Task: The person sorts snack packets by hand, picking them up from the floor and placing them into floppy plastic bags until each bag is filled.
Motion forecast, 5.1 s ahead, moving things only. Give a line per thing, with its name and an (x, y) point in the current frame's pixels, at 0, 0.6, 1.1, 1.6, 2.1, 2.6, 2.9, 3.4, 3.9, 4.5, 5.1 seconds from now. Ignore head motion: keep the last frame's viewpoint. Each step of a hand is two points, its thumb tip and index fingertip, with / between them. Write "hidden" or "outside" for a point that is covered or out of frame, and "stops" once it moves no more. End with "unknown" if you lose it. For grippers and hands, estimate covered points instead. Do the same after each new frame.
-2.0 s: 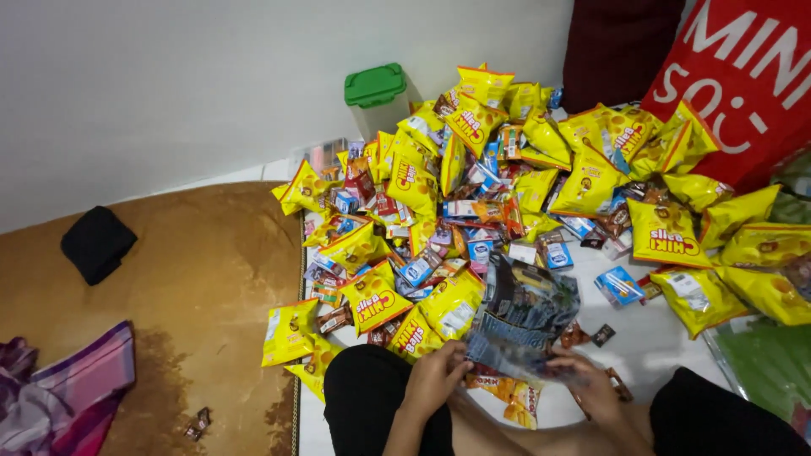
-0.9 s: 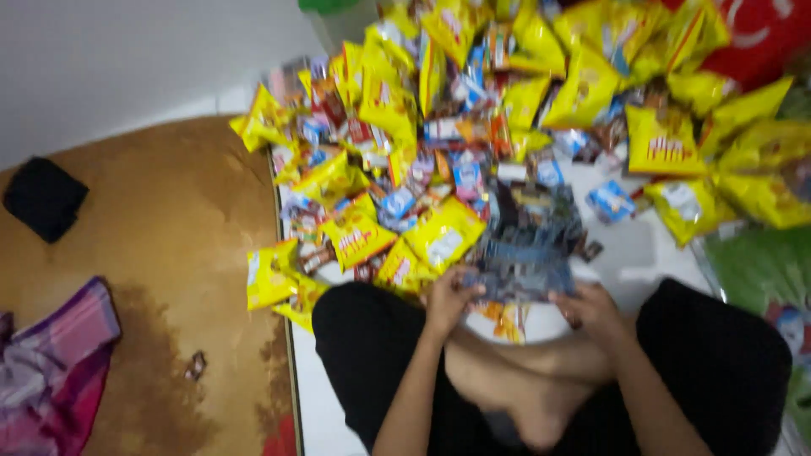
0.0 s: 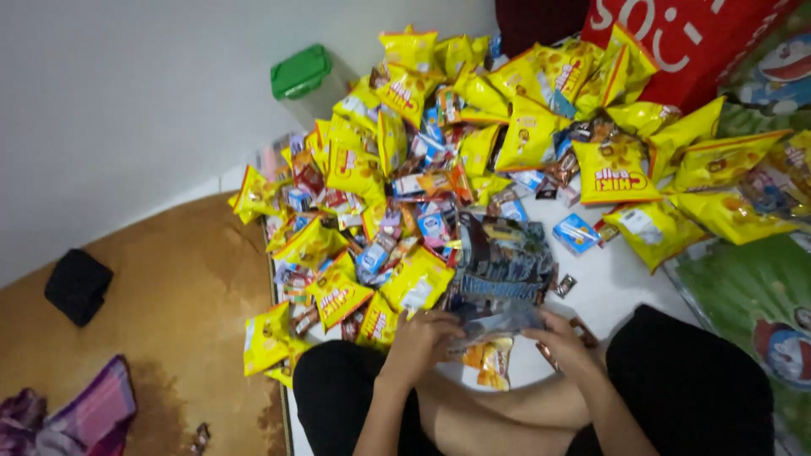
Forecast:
Spider-Man plastic bag: (501, 279) (512, 262) (510, 270) (516, 265) (502, 276) (483, 276) (477, 269) (481, 272) (486, 272) (482, 281) (487, 279)
small blue and pink milk carton: (575, 233) (573, 226) (554, 227) (474, 320) (491, 330) (485, 320) (479, 309) (478, 311) (476, 321) (484, 324) (483, 322)
brown snack packet: hidden hidden hidden hidden hidden hidden hidden (597, 244) (464, 321) (481, 339) (481, 331)
left hand: (444, 344)/(463, 336) (438, 343)/(472, 300) (437, 340)/(465, 307) (481, 344)/(475, 315) (455, 335)/(467, 299) (449, 324)/(460, 293) (441, 319)/(458, 308) (439, 320)/(452, 295) (457, 332)/(449, 300) (454, 338)/(456, 306) (454, 338)/(457, 305)
right hand: (518, 328)/(517, 311) (564, 251)/(574, 223) (560, 244)/(564, 213) (477, 340)/(465, 301) (505, 343)/(489, 311) (535, 283)/(529, 266) (557, 272)/(553, 272) (596, 258)/(604, 253) (481, 298)/(471, 297) (521, 317)/(518, 316) (581, 347)/(560, 319)

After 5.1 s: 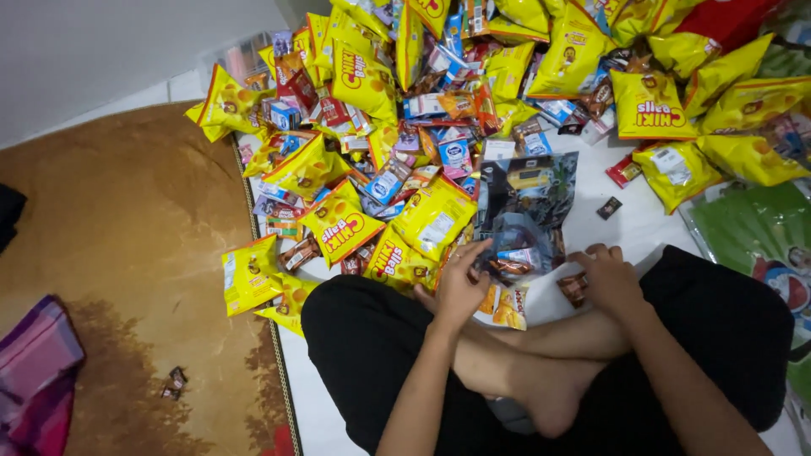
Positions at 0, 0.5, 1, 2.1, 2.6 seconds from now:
small red snack packet: (625, 170) (625, 170) (628, 171) (507, 237) (517, 243)
right hand: (592, 286)/(573, 259) (600, 213)/(597, 188) (607, 203)/(612, 179) (492, 248)/(490, 231) (532, 255)/(533, 237)

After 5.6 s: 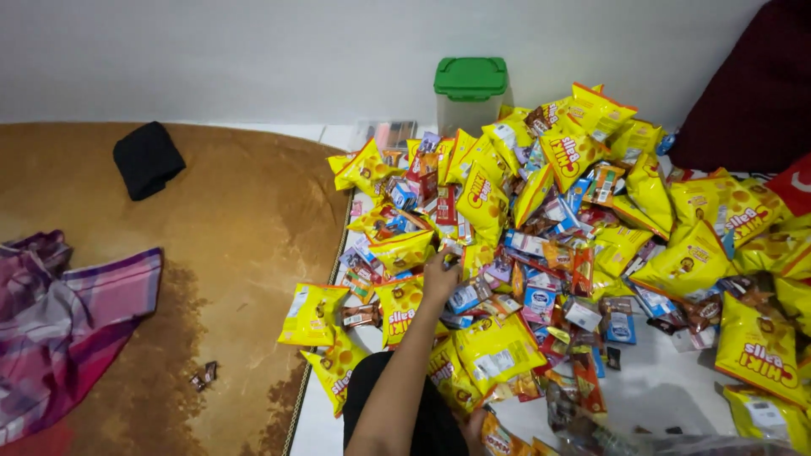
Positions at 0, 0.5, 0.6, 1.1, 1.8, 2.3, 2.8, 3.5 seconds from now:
small red snack packet: hidden hidden hidden (634, 455) outside outside outside outside
long orange wafer packet: (450, 253) (447, 236) (452, 238) (571, 293) (642, 451) hidden hidden hidden
left hand: (462, 272)/(454, 252) (445, 245)/(445, 232) (449, 247)/(451, 231) (528, 271)/(527, 258) outside outside (624, 451)/(661, 411) outside/(664, 434)

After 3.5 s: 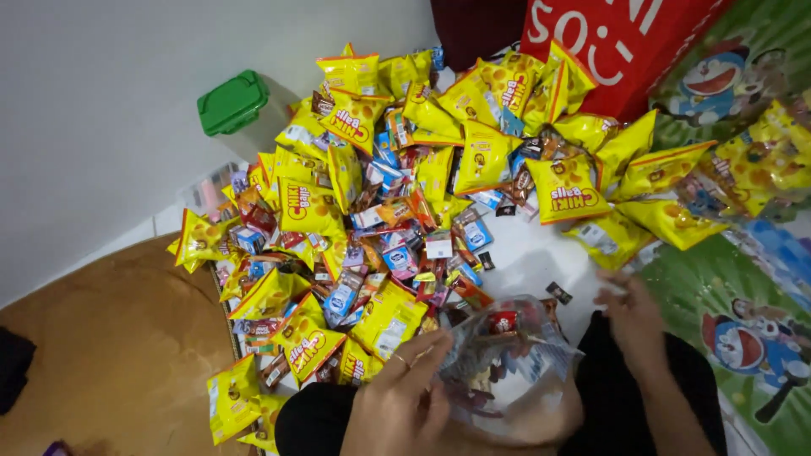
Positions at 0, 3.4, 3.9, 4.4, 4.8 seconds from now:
small pink snack packet: hidden hidden hidden (363, 285) (383, 302)
left hand: (432, 390)/(448, 339) (373, 264)/(362, 256) (375, 283)/(372, 277) (364, 280)/(360, 280) (390, 311)/(386, 296)

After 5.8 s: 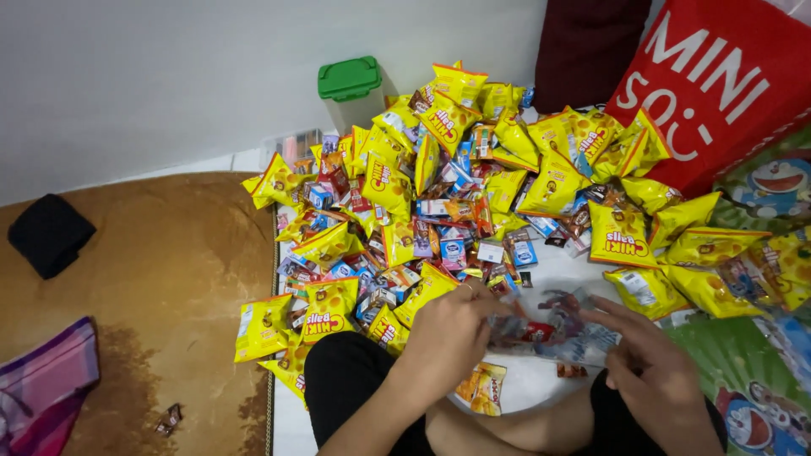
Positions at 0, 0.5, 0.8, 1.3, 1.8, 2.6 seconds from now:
Spider-Man plastic bag: (551, 329) (553, 333) (551, 334) (555, 327) (556, 328) (551, 353)
yellow Chiki Balls packet: (428, 293) (428, 293) (440, 300) (393, 265) (387, 281) (560, 323)
left hand: (481, 321)/(513, 316) (449, 256)/(452, 246) (448, 314)/(408, 282) (382, 259)/(411, 257) (395, 253)/(446, 232) (530, 346)/(518, 294)
right hand: (614, 352)/(583, 314) (613, 348)/(589, 302) stops

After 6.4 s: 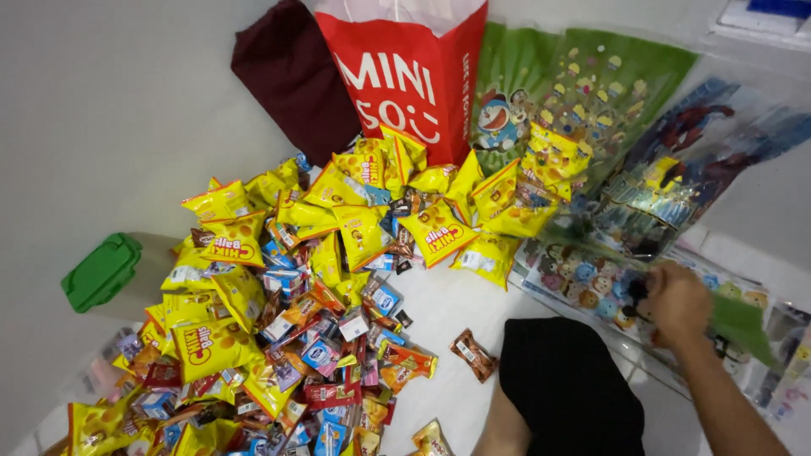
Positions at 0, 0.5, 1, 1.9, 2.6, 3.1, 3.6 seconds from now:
green Doraemon plastic bag: (672, 289) (549, 238) (376, 318) (385, 409) (400, 378) (406, 377) (405, 405)
right hand: (658, 271)/(658, 278) (612, 233)/(596, 227) (454, 307)/(430, 302) (445, 428)/(434, 431) (452, 412)/(453, 392) (452, 419)/(453, 404) (443, 453)/(438, 436)

